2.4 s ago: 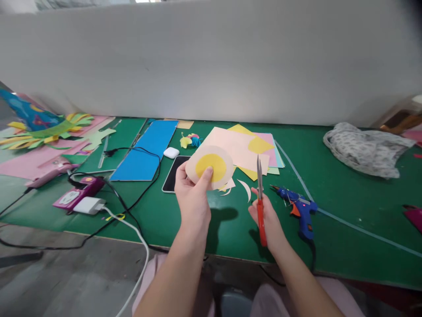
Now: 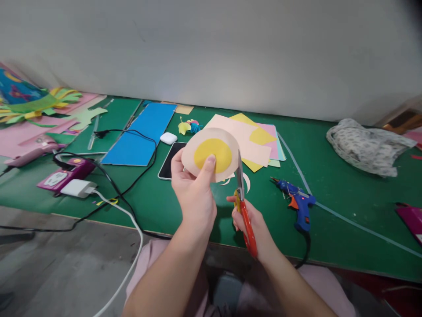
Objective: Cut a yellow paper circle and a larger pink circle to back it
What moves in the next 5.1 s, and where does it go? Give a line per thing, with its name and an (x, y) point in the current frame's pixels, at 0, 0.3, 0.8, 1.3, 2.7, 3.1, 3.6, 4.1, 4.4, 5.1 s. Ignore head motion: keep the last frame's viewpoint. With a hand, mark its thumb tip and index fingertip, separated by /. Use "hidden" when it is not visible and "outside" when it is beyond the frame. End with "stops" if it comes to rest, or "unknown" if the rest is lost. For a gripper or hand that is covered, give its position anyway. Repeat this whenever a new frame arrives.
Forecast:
yellow paper circle stacked on larger pink paper circle: (211, 155) (209, 155) (207, 155) (204, 153) (216, 158) (213, 158) (210, 159) (217, 163) stops
left hand: (216, 156)/(192, 149) (215, 155)/(189, 149) (212, 155)/(183, 148) (210, 155)/(182, 145) (222, 161)/(199, 145) (220, 161)/(196, 139) (215, 160)/(189, 135) (222, 163)/(198, 138) stops
right hand: (228, 211)/(225, 201) (227, 213)/(224, 204) (226, 213)/(224, 206) (227, 215)/(224, 205) (233, 207)/(230, 205) (232, 213)/(229, 208) (234, 213)/(232, 210) (236, 208)/(229, 201) (238, 206)/(230, 203) (238, 211)/(234, 206)

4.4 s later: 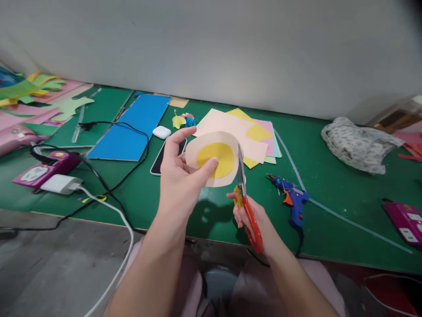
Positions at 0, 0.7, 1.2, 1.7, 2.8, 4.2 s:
yellow paper circle stacked on larger pink paper circle: (214, 159) (212, 160) (215, 163) (217, 165) (225, 171) (228, 178)
scissors with red and yellow handles: (243, 194) (244, 194) (249, 196) (252, 197) (257, 198) (269, 205)
left hand: (219, 160)/(195, 131) (219, 162)/(194, 131) (220, 162)/(200, 133) (221, 164)/(203, 133) (227, 172)/(216, 138) (234, 176)/(224, 146)
right hand: (233, 203)/(225, 200) (234, 208)/(229, 203) (239, 210)/(235, 207) (243, 211)/(240, 209) (248, 214)/(240, 203) (266, 223)/(260, 217)

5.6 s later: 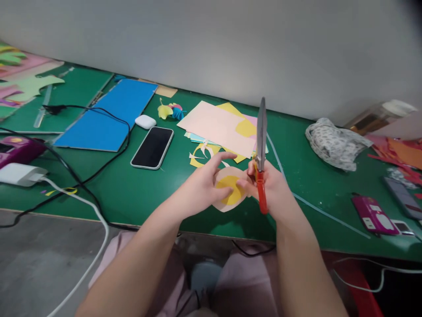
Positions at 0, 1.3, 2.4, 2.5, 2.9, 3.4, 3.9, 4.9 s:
yellow paper circle stacked on larger pink paper circle: (229, 188) (177, 137) (201, 148) (201, 147) (202, 148) (198, 148) (195, 147) (190, 148)
scissors with red and yellow handles: (260, 166) (219, 193) (229, 190) stops
left hand: (232, 190)/(237, 158) (182, 135)/(155, 127) (206, 149)/(177, 135) (207, 149)/(178, 134) (208, 150)/(181, 135) (205, 149)/(180, 134) (204, 150)/(178, 132) (199, 151)/(172, 128)
right hand: (234, 183)/(248, 173) (200, 205)/(205, 198) (210, 198)/(210, 195) (210, 198)/(211, 194) (211, 197)/(212, 194) (211, 197)/(212, 197) (211, 198)/(213, 199) (214, 200)/(218, 202)

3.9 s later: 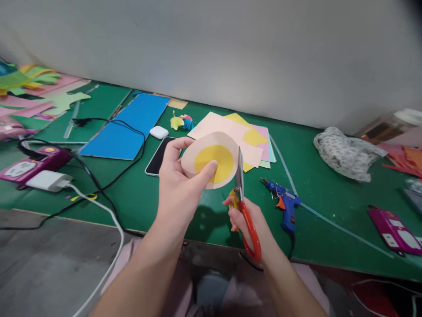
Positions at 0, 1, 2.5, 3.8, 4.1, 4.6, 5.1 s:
yellow paper circle stacked on larger pink paper circle: (212, 160) (207, 161) (205, 164) (247, 200) (248, 200) (247, 191) (202, 151)
scissors with red and yellow handles: (241, 199) (241, 198) (250, 200) (301, 197) (288, 201) (299, 194) (240, 211)
left hand: (219, 162)/(196, 146) (215, 164)/(191, 143) (212, 166)/(194, 143) (246, 203)/(250, 179) (249, 204)/(254, 181) (248, 193)/(244, 169) (207, 151)/(179, 139)
right hand: (223, 208)/(224, 208) (226, 210)/(228, 212) (237, 214)/(241, 218) (260, 198)/(275, 197) (253, 200)/(268, 198) (258, 191)/(272, 193) (231, 236)/(228, 225)

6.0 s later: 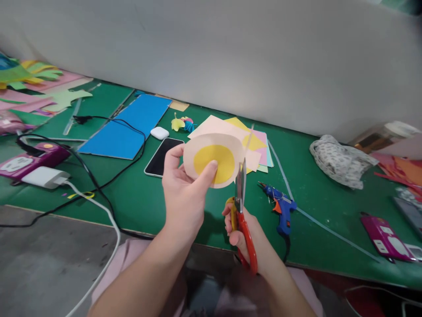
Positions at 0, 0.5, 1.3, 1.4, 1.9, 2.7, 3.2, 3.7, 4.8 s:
yellow paper circle stacked on larger pink paper circle: (214, 161) (221, 167) (223, 168) (223, 168) (220, 167) (217, 166) (215, 165) (213, 165) (219, 168)
left hand: (218, 161)/(191, 149) (226, 168)/(203, 158) (228, 169)/(207, 159) (227, 168)/(206, 158) (225, 167)/(205, 156) (223, 166)/(204, 154) (222, 168)/(202, 152) (219, 170)/(199, 150) (226, 168)/(207, 156)
right hand: (230, 239)/(223, 218) (237, 230)/(226, 215) (238, 227)/(230, 216) (239, 226)/(230, 216) (236, 226)/(232, 219) (237, 225)/(233, 219) (238, 221)/(234, 219) (234, 225)/(234, 223) (245, 208)/(233, 217)

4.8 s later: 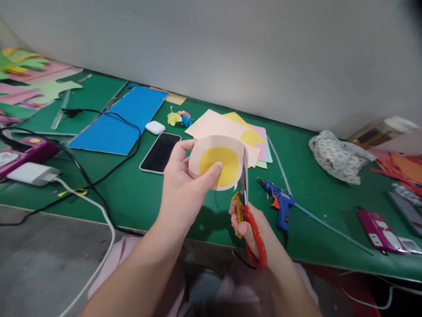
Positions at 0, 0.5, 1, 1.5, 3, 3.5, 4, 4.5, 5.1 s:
left hand: (225, 163)/(205, 150) (221, 163)/(201, 149) (221, 162)/(201, 150) (222, 163)/(201, 151) (220, 161)/(198, 148) (217, 161)/(194, 144) (217, 162)/(194, 144) (219, 164)/(197, 146) (221, 167)/(203, 149)
right hand: (244, 205)/(231, 213) (241, 211)/(231, 214) (239, 226)/(230, 215) (239, 223)/(230, 214) (232, 221)/(232, 219) (238, 225)/(233, 220) (238, 227)/(231, 218) (244, 229)/(230, 217) (246, 228)/(231, 217)

